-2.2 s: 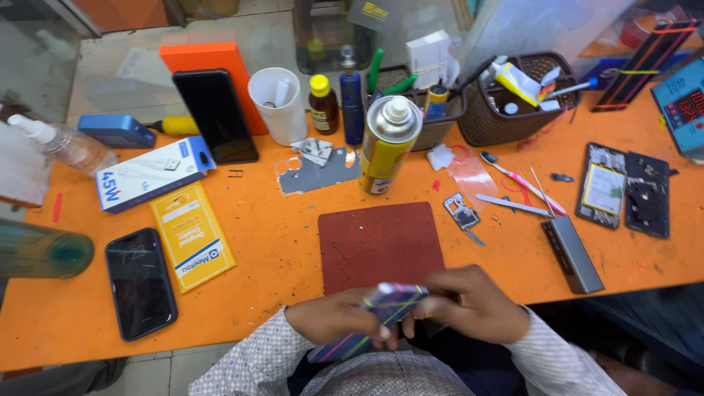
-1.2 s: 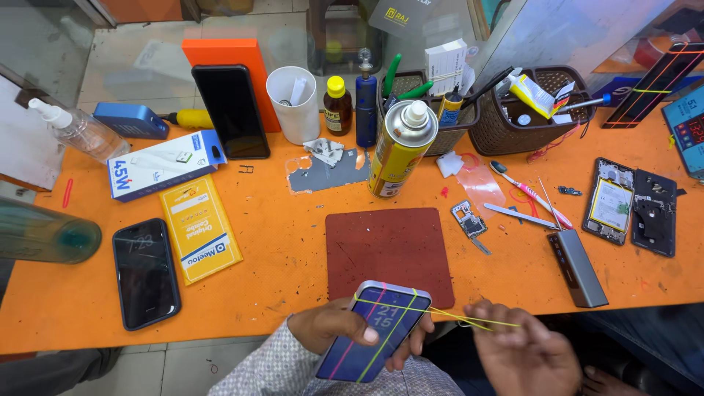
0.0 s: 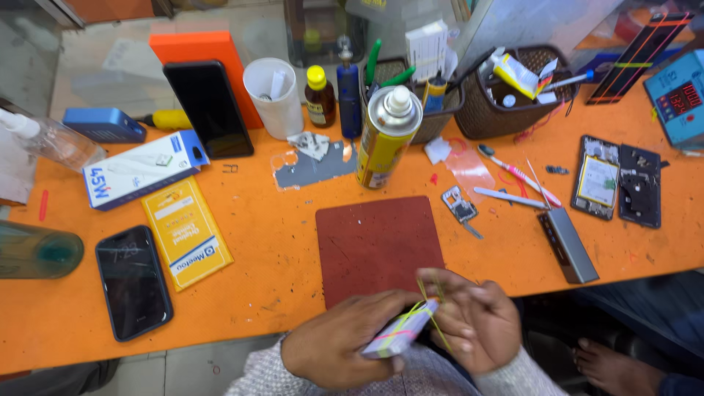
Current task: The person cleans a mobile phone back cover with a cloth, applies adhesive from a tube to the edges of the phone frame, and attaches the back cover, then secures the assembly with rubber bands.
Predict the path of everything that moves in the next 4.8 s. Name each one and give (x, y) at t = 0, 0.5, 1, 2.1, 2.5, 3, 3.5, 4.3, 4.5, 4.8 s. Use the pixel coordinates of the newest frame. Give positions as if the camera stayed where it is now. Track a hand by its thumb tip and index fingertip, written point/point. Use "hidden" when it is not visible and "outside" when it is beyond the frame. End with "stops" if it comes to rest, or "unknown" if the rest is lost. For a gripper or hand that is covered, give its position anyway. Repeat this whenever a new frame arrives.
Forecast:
white-framed smartphone: (400, 330) (386, 307) (377, 325) (356, 281) (370, 274) (359, 275) (360, 278) stops
yellow rubber band: (424, 309) (394, 301) (390, 281) (350, 232) (369, 236) (359, 236) stops
pink rubber band: (433, 178) (433, 178) (433, 178) (434, 175) (403, 240) (413, 248) (408, 248) (414, 261) stops
left hand: (393, 370)/(419, 300) (394, 329)/(408, 276) (378, 298)/(429, 274) (360, 272)/(386, 257) (369, 283)/(398, 253) (354, 283)/(398, 259) (352, 288)/(391, 251) (345, 280)/(399, 271) (344, 283)/(398, 272) (347, 284)/(396, 264)
right hand: (478, 288)/(426, 275) (398, 313)/(403, 305) (426, 300)/(423, 296) (435, 179)/(435, 175) (410, 247)/(407, 246) (418, 248)/(419, 251) (414, 254)/(416, 252) (412, 269)/(406, 257) (415, 268)/(405, 253) (416, 278)/(407, 244)

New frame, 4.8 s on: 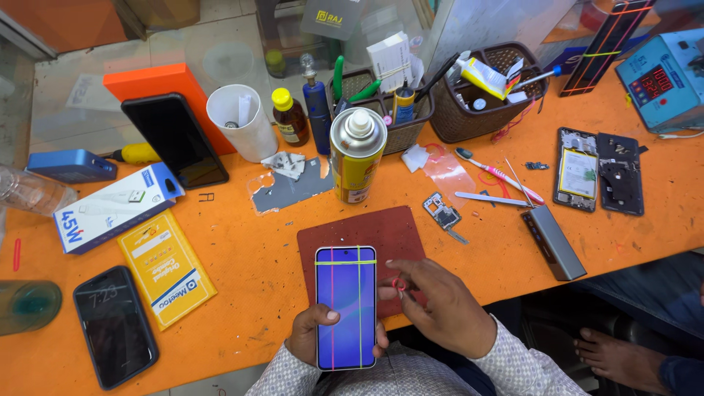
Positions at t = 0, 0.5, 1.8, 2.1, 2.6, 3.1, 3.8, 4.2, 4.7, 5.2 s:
white-framed smartphone: (347, 307) (342, 312) (337, 305) (324, 307) (375, 308) (355, 315) (384, 299) (369, 319) (398, 322) (405, 298)
yellow rubber band: (345, 263) (340, 267) (347, 258) (331, 253) (389, 293) (368, 271) (397, 287) (384, 275) (403, 314) (414, 283)
pink rubber band: (399, 284) (404, 303) (391, 297) (419, 293) (403, 294) (397, 306) (363, 337) (396, 308) (397, 303) (374, 324)
left hand: (332, 314)/(383, 283) (323, 323)/(386, 296) (325, 317)/(376, 281) (301, 309)/(369, 281) (368, 352)/(394, 302) (336, 329)/(399, 293) (380, 331)/(379, 308) (351, 339)/(417, 300) (374, 379)/(416, 316) (400, 336)/(388, 297)
right hand: (404, 297)/(392, 262) (408, 297)/(401, 302) (504, 308)/(477, 314) (593, 299)/(567, 327) (461, 270)/(425, 236) (498, 303)/(479, 319) (403, 375)/(381, 346) (476, 294)/(459, 317) (461, 289)/(412, 267) (405, 327)/(405, 314)

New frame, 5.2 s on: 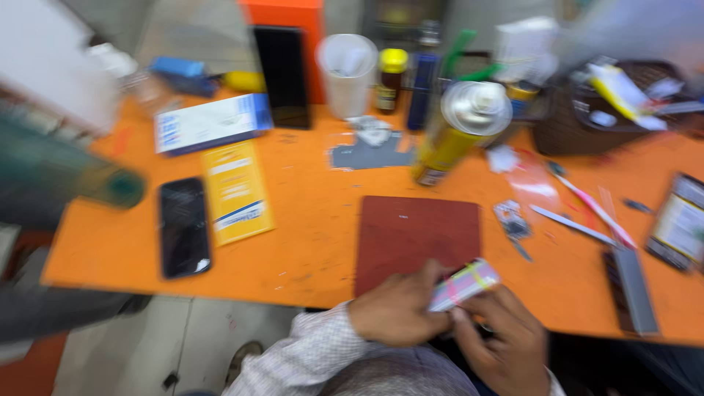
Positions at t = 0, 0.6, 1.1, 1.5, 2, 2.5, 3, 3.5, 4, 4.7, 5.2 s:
white-framed smartphone: (462, 286) (436, 296) (433, 299) (426, 266) (444, 308) (414, 287) (410, 260) (412, 260) (425, 275) (399, 258) (430, 281)
yellow rubber band: (476, 274) (461, 252) (458, 254) (415, 228) (409, 334) (400, 327) (402, 301) (402, 303) (400, 317) (378, 303) (386, 321)
pink rubber band: (452, 293) (448, 276) (445, 279) (429, 253) (432, 326) (417, 308) (410, 278) (409, 281) (424, 299) (398, 281) (415, 309)
pink rubber band: hidden hidden hidden hidden hidden hidden (475, 209) (452, 253) (453, 301) (448, 279) (469, 296)
pink rubber band: hidden hidden hidden hidden hidden hidden (491, 207) (476, 209) stops
left hand: (449, 319)/(443, 280) (414, 248)/(478, 284) (411, 250)/(473, 288) (403, 262)/(463, 256) (446, 318)/(476, 319) (416, 304)/(441, 279) (410, 264)/(439, 251) (400, 265)/(450, 259) (413, 294)/(456, 283) (392, 275)/(429, 252) (412, 318)/(452, 301)
right hand: (458, 312)/(463, 300) (485, 312)/(483, 297) (477, 316)/(471, 304) (482, 292)/(473, 279) (479, 284)/(468, 272) (529, 133)/(528, 134) (496, 207)/(497, 200) (467, 272)/(459, 246) (483, 328)/(467, 310) (499, 354)/(482, 333) (588, 303)/(559, 253)

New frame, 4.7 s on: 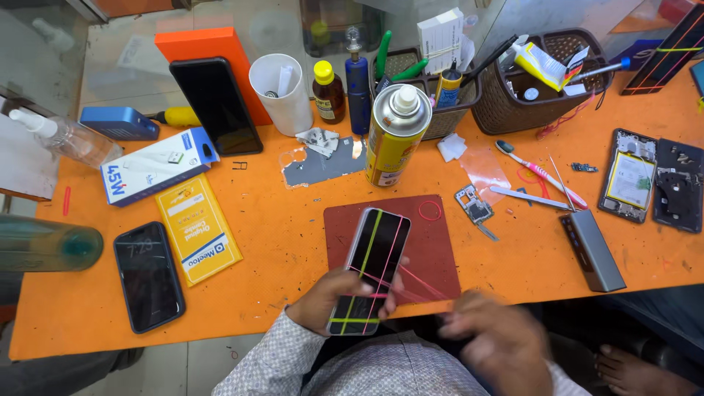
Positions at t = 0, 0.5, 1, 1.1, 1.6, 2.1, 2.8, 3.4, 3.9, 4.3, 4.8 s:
white-framed smartphone: (370, 272) (400, 292) (380, 286) (378, 291) (415, 269) (399, 297) (441, 293) (413, 296) (395, 285) (376, 284) (392, 285)
yellow rubber band: (354, 320) (362, 339) (358, 339) (356, 345) (363, 347) (370, 349) (382, 346) (391, 343) (385, 330) (376, 327) (390, 334)
pink rubber band: (372, 295) (389, 322) (380, 318) (379, 324) (387, 326) (396, 329) (400, 322) (403, 318) (391, 304) (376, 302) (389, 308)
pink rubber band: (420, 285) (447, 297) (426, 295) (452, 298) (390, 302) (438, 294) (429, 302) (419, 286) (398, 276) (376, 274) (398, 282)
pink rubber band: (430, 210) (430, 210) (430, 210) (430, 210) (430, 210) (430, 210) (430, 210) (430, 210) (430, 210) (436, 214) (458, 233)
left hand: (363, 290)/(400, 261) (386, 333)/(426, 307) (355, 313)/(423, 286) (346, 321)/(421, 289) (402, 301)/(401, 269) (366, 331)/(429, 302) (428, 332)/(416, 289) (385, 262)/(443, 287) (366, 255)/(426, 271) (359, 252)/(408, 254) (381, 279)/(426, 272)
right hand: (477, 353)/(459, 333) (555, 287)/(524, 241) (531, 325)/(509, 324) (588, 303)/(571, 313) (419, 357)/(400, 336) (535, 288)/(525, 305) (433, 334)/(430, 323) (454, 309)/(448, 298) (453, 250)/(452, 242) (435, 223)/(437, 219) (448, 280)/(437, 284)

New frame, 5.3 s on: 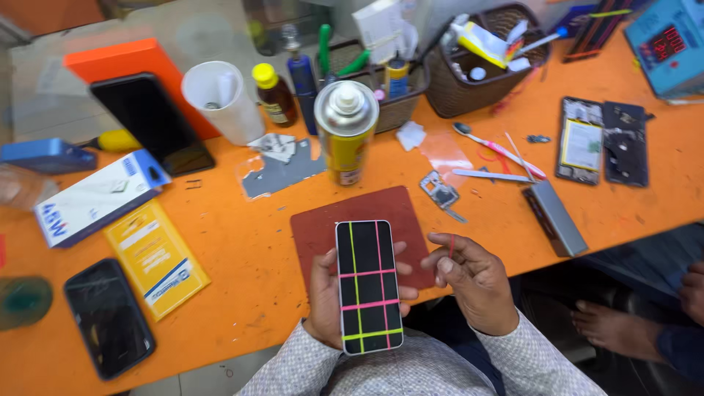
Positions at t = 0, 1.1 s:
white-framed smartphone: (368, 286) (380, 267)
yellow rubber band: (372, 334) (382, 318)
pink rubber band: (370, 305) (381, 288)
pink rubber band: (366, 274) (380, 257)
pink rubber band: (451, 244) (442, 273)
left hand: (331, 247)/(397, 247) (342, 252)/(402, 260)
right hand: (444, 263)/(431, 242) (424, 293)/(424, 282)

